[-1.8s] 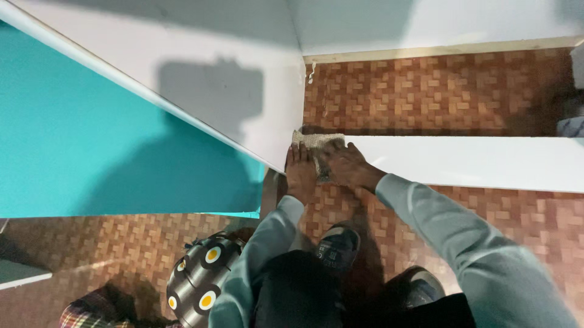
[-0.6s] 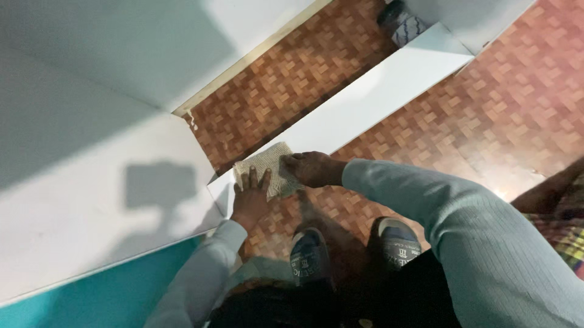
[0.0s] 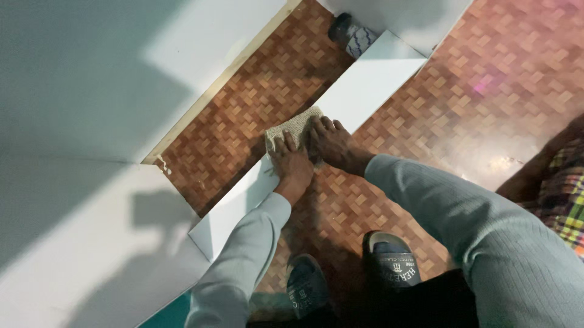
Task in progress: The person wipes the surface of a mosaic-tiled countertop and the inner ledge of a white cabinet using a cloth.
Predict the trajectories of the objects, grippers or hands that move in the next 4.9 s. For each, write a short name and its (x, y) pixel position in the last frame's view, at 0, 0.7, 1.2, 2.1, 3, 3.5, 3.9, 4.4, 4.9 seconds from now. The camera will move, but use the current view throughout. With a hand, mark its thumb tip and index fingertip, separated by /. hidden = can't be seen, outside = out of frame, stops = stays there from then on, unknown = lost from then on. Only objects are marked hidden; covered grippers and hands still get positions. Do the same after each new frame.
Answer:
beige woven cloth: (297, 135) (315, 108) (330, 100) (360, 72) (308, 139) (305, 137) (301, 148) (299, 157) (292, 178)
left hand: (308, 162)/(300, 143) (322, 141)/(312, 115) (324, 142)/(315, 110) (304, 143)/(291, 113) (313, 154)/(299, 126) (300, 164)/(296, 131) (308, 193)/(288, 151) (307, 184)/(290, 152) (319, 210)/(282, 175)
right hand: (319, 150)/(313, 132) (336, 113)/(324, 94) (334, 106)/(331, 82) (361, 80)/(354, 59) (314, 157)/(302, 130) (317, 163)/(302, 143) (316, 173)/(299, 161) (319, 167)/(299, 156) (318, 186)/(296, 177)

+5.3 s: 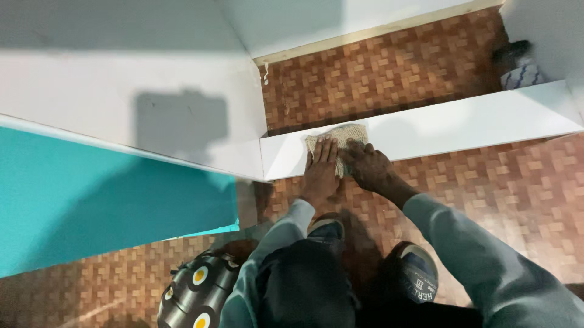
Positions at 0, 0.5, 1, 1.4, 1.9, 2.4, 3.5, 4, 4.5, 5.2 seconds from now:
beige woven cloth: (339, 146) (340, 144) (332, 150) (324, 151) (318, 138) (313, 140) (314, 143) (311, 152) (316, 141) (320, 150)
left hand: (339, 176)/(334, 139) (326, 170)/(335, 142) (316, 169)/(326, 144) (317, 164)/(317, 139) (319, 150)/(309, 127) (314, 155)/(301, 135) (314, 156)/(308, 133) (310, 168)/(304, 144) (317, 152)/(312, 133) (318, 163)/(317, 143)
right hand: (355, 175)/(341, 150) (351, 166)/(342, 147) (341, 170)/(334, 151) (332, 173)/(325, 147) (323, 156)/(319, 139) (313, 158)/(315, 141) (313, 157)/(318, 139) (311, 169)/(316, 148) (317, 152)/(321, 136) (322, 166)/(332, 145)

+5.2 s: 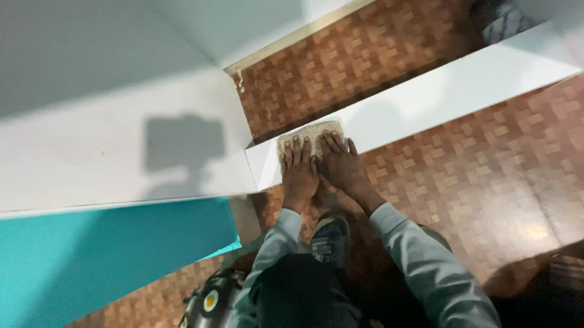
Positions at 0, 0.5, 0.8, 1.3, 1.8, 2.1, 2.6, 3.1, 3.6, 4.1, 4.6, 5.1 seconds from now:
beige woven cloth: (312, 144) (315, 144) (319, 147) (335, 140) (349, 137) (331, 139) (349, 127) (394, 100) (452, 92) (403, 118) (362, 127) (365, 129)
left hand: (314, 158)/(308, 138) (315, 164)/(309, 143) (298, 172)/(304, 156) (307, 162)/(303, 144) (314, 172)/(303, 150) (312, 171)/(309, 151) (325, 172)/(308, 147) (367, 131)/(383, 109) (391, 145)/(405, 114) (367, 150)/(378, 122) (359, 169)/(354, 133) (350, 153)/(343, 129)
right hand: (319, 161)/(323, 135) (319, 161)/(326, 139) (304, 165)/(326, 140) (316, 153)/(345, 123) (329, 151)/(343, 125) (314, 163)/(316, 137) (339, 137)/(344, 114) (384, 109)/(392, 86) (442, 93)/(457, 69) (392, 131)/(401, 104) (361, 162)/(355, 126) (374, 159)/(355, 129)

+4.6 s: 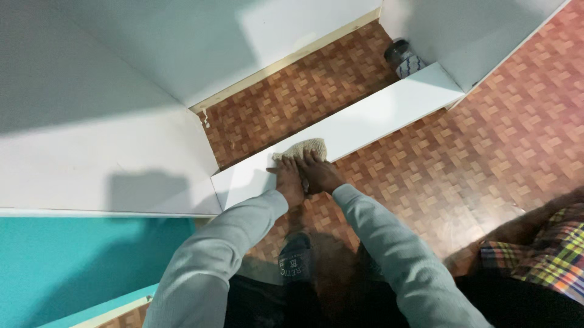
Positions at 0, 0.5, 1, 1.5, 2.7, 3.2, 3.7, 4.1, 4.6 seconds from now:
beige woven cloth: (303, 156) (308, 159) (307, 165) (308, 158) (309, 163) (309, 159) (303, 154) (309, 153) (394, 22)
left hand: (304, 192)/(296, 162) (299, 182)/(292, 162) (306, 195)/(295, 161) (300, 183)/(296, 155) (305, 183)/(303, 161) (319, 192)/(304, 164) (305, 173)/(300, 154) (307, 166)/(302, 164) (381, 38)/outside
right hand: (307, 187)/(298, 156) (317, 183)/(298, 159) (320, 172)/(300, 159) (316, 183)/(301, 157) (321, 179)/(305, 161) (316, 179)/(306, 159) (313, 168)/(303, 151) (312, 161)/(311, 156) (383, 49)/outside

